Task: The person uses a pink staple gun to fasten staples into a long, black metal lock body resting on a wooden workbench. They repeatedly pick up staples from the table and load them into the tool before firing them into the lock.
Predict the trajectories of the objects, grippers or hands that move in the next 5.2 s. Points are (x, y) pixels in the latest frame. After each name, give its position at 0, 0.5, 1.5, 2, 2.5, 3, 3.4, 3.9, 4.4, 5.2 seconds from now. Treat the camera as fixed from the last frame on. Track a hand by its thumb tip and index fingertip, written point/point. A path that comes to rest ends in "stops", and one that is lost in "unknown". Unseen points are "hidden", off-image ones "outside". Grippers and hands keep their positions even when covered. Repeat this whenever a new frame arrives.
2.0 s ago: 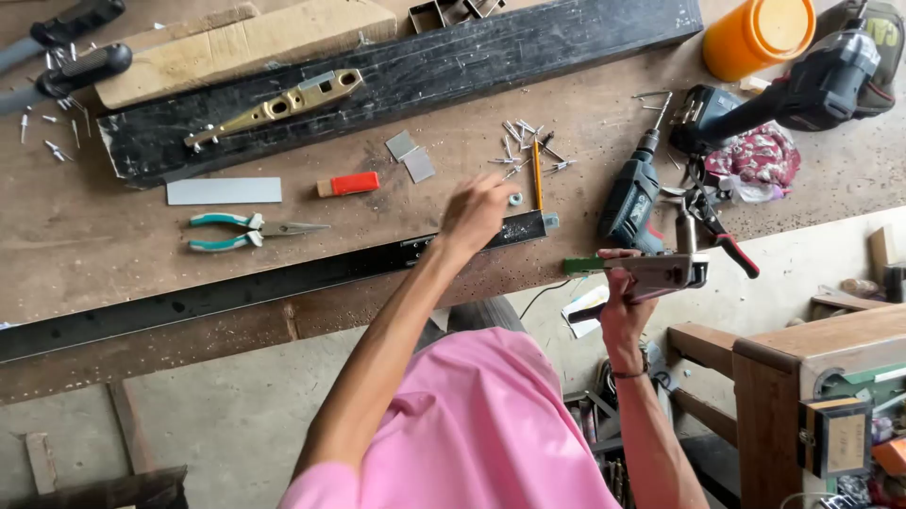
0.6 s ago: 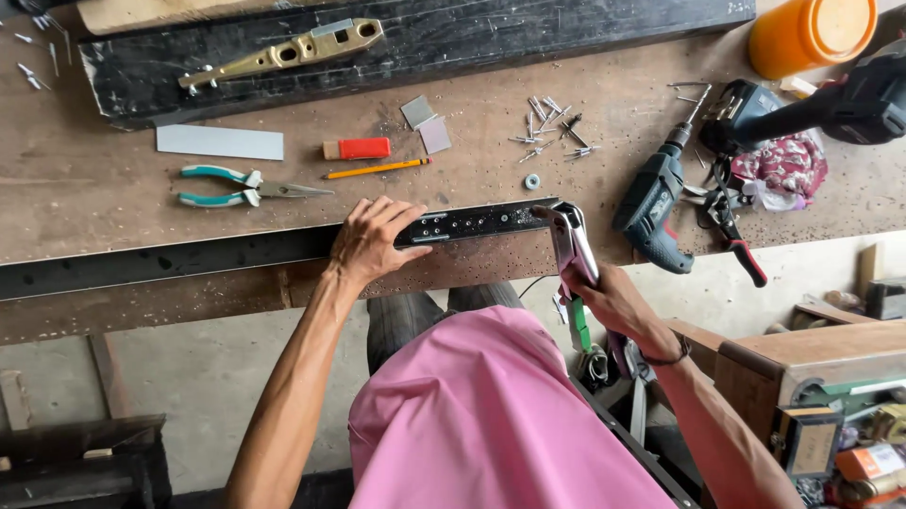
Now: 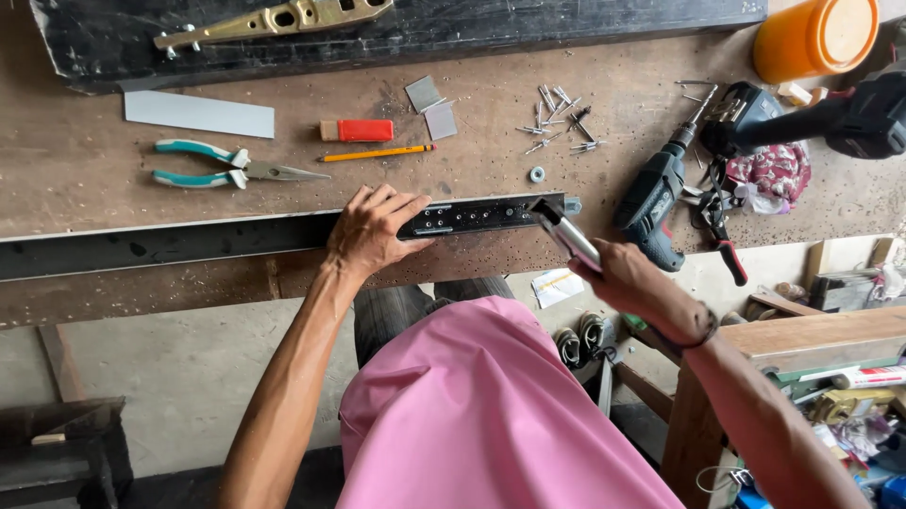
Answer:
pink hand rivet gun with green handle: (575, 243) (571, 237) (569, 236) (570, 239) (555, 240) (589, 250) (634, 340) (638, 247) (619, 241) (586, 262)
long black metal lock bar: (283, 235) (283, 234) (285, 235) (287, 236) (301, 238) (287, 235) stops
left hand: (433, 238)/(430, 200) (431, 240)/(428, 200) (429, 240)/(425, 200) (430, 242)/(426, 198) (433, 240)/(428, 204) (448, 230)/(434, 197) (527, 132)/(519, 133) (603, 154)/(603, 148) (607, 176)/(604, 145) (458, 243)/(446, 200)
right hand: (571, 264)/(581, 269) (565, 265)/(587, 271) (563, 273)/(586, 259) (588, 280)/(602, 268) (545, 268)/(571, 268) (588, 285)/(605, 288) (649, 366)/(650, 339) (631, 264)/(592, 270) (609, 260)/(573, 275) (583, 301)/(589, 303)

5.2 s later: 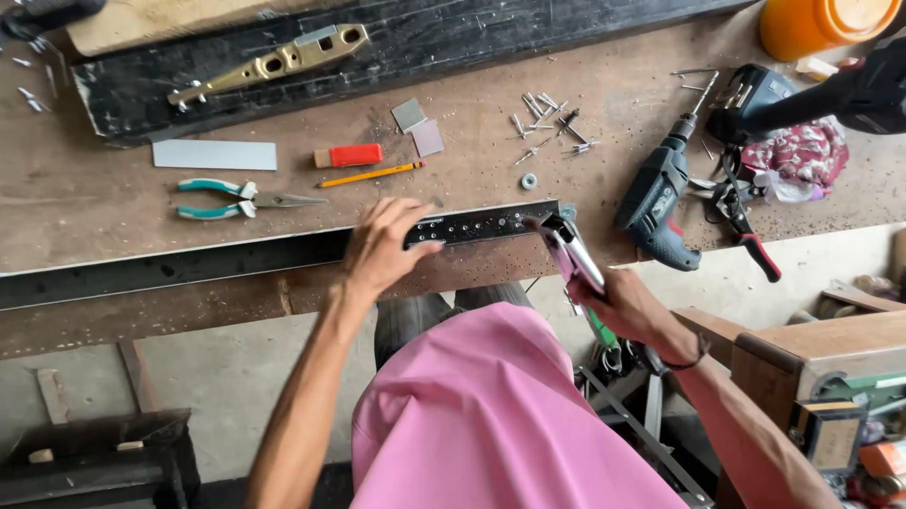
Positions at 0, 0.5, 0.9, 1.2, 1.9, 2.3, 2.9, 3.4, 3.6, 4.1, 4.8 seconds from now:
pink hand rivet gun with green handle: (578, 262) (563, 263) (565, 268) (564, 256) (566, 255) (562, 258) (568, 255) (558, 259) (589, 259) (645, 356) (617, 230)
long black metal lock bar: (286, 252) (293, 253) (298, 254) (299, 255) (296, 255) (297, 256) (301, 256) (307, 256) (309, 254) (286, 251) (286, 251)
left hand: (444, 250)/(434, 210) (418, 252)/(407, 246) (418, 250)/(407, 250) (416, 248)/(405, 248) (416, 249)/(406, 248) (417, 248)/(407, 246) (419, 249)/(408, 249) (419, 246)/(408, 245) (421, 247)/(408, 245) (503, 142)/(512, 131) (568, 154)/(566, 167)
right hand: (576, 301)/(584, 303) (565, 289)/(579, 296) (579, 295)/(582, 287) (565, 284)/(587, 276) (592, 290)/(596, 275) (569, 287)/(582, 278) (594, 296)/(596, 275) (551, 281)/(577, 277) (570, 278)/(593, 289) (663, 378)/(676, 375) (601, 241)/(612, 281)

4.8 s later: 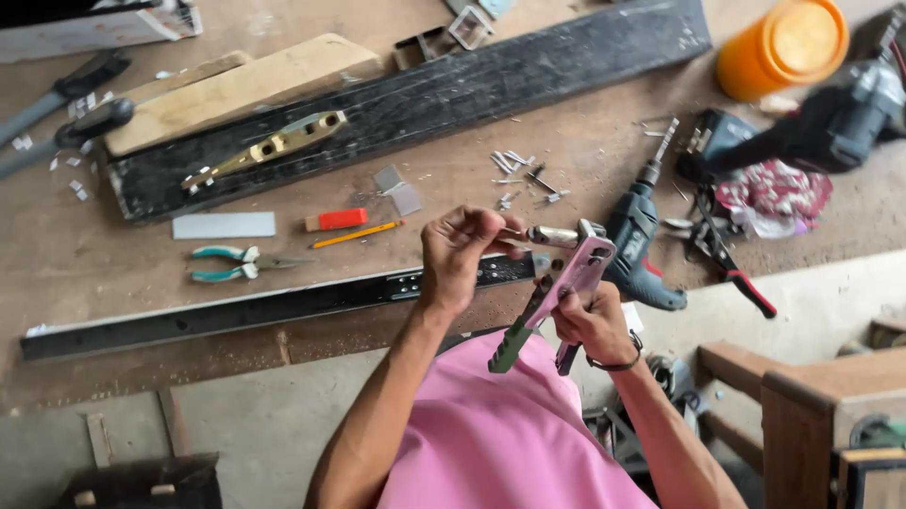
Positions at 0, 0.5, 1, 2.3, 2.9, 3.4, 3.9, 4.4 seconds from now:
pink hand rivet gun with green handle: (572, 279) (525, 283) (483, 282) (453, 300) (466, 294) (474, 286) (455, 293) (441, 275)
long black metal lock bar: (286, 305) (286, 305) (286, 305) (256, 310) (246, 312) (263, 309) (281, 305) (259, 309)
small silver rivet: (512, 232) (445, 259) (405, 220) hidden hidden hidden hidden hidden
left hand: (498, 219)/(503, 229) (437, 245)/(437, 256) (462, 266)/(393, 214) (394, 307)/(390, 301) stops
right hand: (556, 290)/(573, 327) (521, 303)/(531, 326) (476, 317)/(483, 329) (464, 319)/(473, 310) (492, 308)/(494, 299) (481, 315)/(494, 306) (461, 317)/(469, 308) (471, 282)/(478, 278)

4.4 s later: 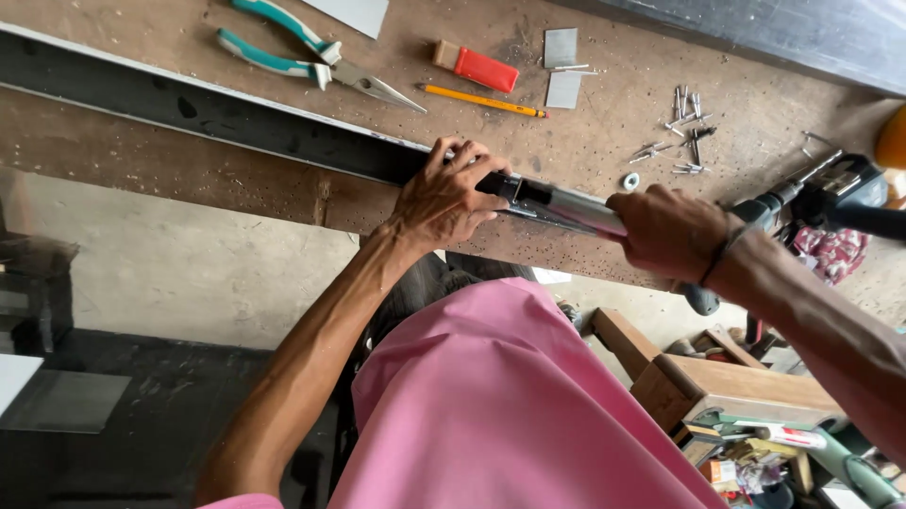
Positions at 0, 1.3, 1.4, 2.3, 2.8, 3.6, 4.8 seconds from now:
pink hand rivet gun with green handle: (573, 208) (568, 217) (565, 220) (579, 218) (583, 219) (598, 218) (767, 313)
left hand: (494, 213)/(503, 206) (491, 212)/(501, 204) (491, 213)/(500, 203) (495, 210)/(503, 201) (497, 209)/(491, 199) (504, 213)/(504, 157) (642, 152)/(632, 152)
right hand: (617, 236)/(620, 233) (594, 230)/(596, 219) (593, 237)/(597, 223) (600, 240)/(608, 224) (633, 253)/(622, 239) (599, 241)/(619, 240) (749, 325)/(722, 358)

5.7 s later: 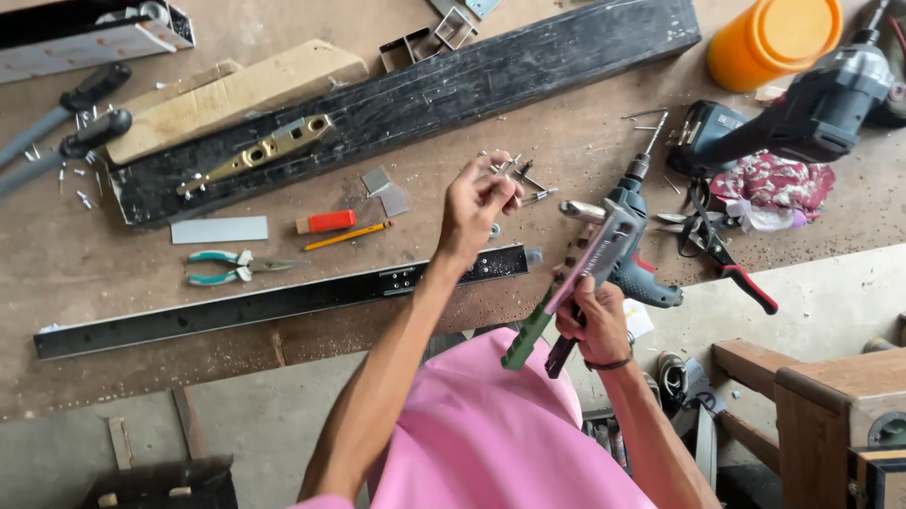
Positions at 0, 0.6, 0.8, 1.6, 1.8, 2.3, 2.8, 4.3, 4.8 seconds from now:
pink hand rivet gun with green handle: (590, 260) (505, 266) (485, 265) (453, 309) (450, 305) (455, 289) (470, 280) (468, 277) (457, 285)
long black metal lock bar: (289, 301) (289, 301) (289, 301) (275, 298) (275, 297) (276, 301) (276, 303) (265, 303) (265, 304)
small silver rivet: (507, 165) (429, 232) (412, 215) hidden hidden hidden hidden hidden hidden
left hand: (513, 180)/(509, 163) (412, 231)/(405, 217) (457, 282)/(387, 215) (386, 310)/(374, 266) (383, 302)/(370, 270) (374, 299)/(363, 276) stops
right hand: (586, 276)/(565, 296) (498, 286)/(490, 309) (475, 304)/(484, 319) (445, 332)/(475, 343) (440, 327)/(477, 335) (468, 309)/(480, 297) (492, 290)/(493, 276) (490, 290)/(486, 271) (475, 303)/(483, 287)

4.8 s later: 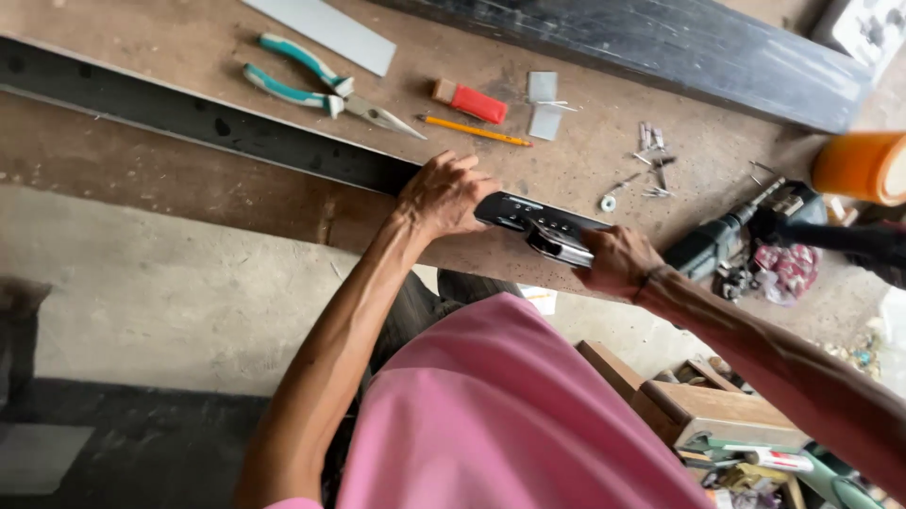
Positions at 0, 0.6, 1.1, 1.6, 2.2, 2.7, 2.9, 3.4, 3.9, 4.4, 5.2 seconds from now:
pink hand rivet gun with green handle: (562, 246) (622, 385) (694, 344) (728, 300) (675, 289) (657, 261) (711, 257) (583, 259) (576, 231) (582, 227) (575, 231)
long black metal lock bar: (326, 156) (346, 158) (346, 158) (346, 158) (346, 158) (346, 158) (346, 158) (321, 147) (324, 149) (320, 151) (326, 158)
small silver rivet: hidden hidden hidden (814, 285) (705, 231) (637, 154) (700, 151) hidden hidden hidden hidden
left hand: (489, 220)/(491, 190) (601, 179)/(603, 178) (648, 167)/(640, 163) (809, 289)/(778, 300) (716, 225)/(699, 218) (681, 308)/(650, 145) (727, 300)/(707, 143) (486, 220)/(495, 186) (491, 222)/(487, 188) (482, 215)/(481, 186) (488, 225)/(484, 191)
right hand: (577, 273)/(591, 262) (632, 407)/(636, 398) (674, 359)/(675, 384) (719, 317)/(696, 345) (636, 330)/(634, 324) (616, 322)/(604, 320) (617, 287)/(617, 304) (575, 281)/(588, 300) (599, 258)/(619, 250) (620, 245)/(625, 228) (594, 253)/(602, 235)

